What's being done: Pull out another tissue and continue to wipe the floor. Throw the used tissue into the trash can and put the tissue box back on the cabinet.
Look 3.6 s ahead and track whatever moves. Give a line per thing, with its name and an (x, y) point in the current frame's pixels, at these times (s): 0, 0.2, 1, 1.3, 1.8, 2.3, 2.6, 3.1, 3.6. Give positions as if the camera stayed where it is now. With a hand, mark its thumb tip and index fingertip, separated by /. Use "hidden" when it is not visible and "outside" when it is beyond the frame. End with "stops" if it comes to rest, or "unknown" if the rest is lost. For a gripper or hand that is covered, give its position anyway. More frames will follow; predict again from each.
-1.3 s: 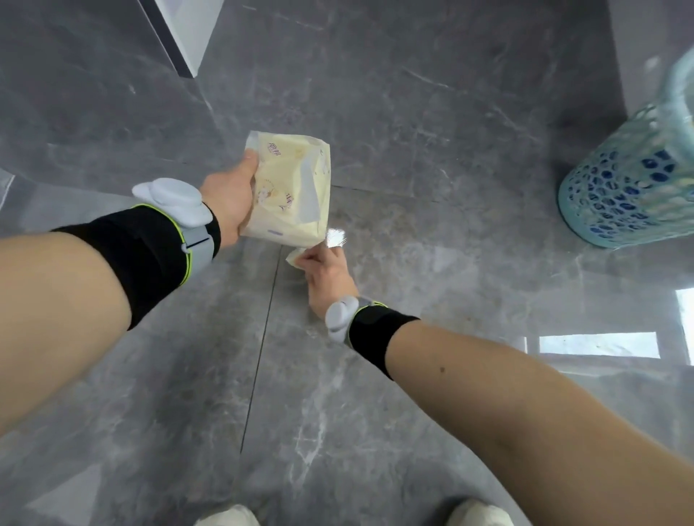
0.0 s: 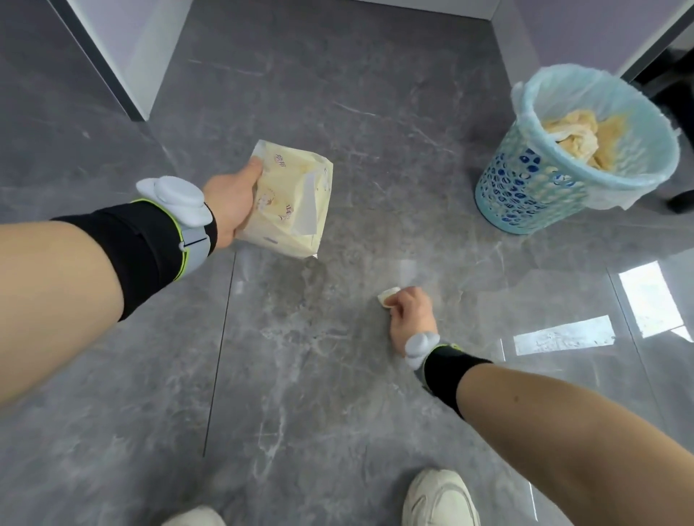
yellow tissue pack: (288, 200) (287, 199) (281, 204) (291, 198) (343, 122) outside hidden hidden hidden
crumpled tissue: (388, 297) (336, 349) (304, 334) (335, 432) (478, 163) outside hidden hidden hidden
left hand: (262, 157)/(265, 185) (260, 156)/(263, 184) (255, 167)/(259, 194) (267, 159)/(270, 187) (320, 53)/(315, 107) outside unknown
right hand: (401, 311)/(389, 306) (355, 356)/(343, 355) (319, 338)/(311, 341) (352, 423)/(341, 426) (487, 175)/(478, 172) outside unknown

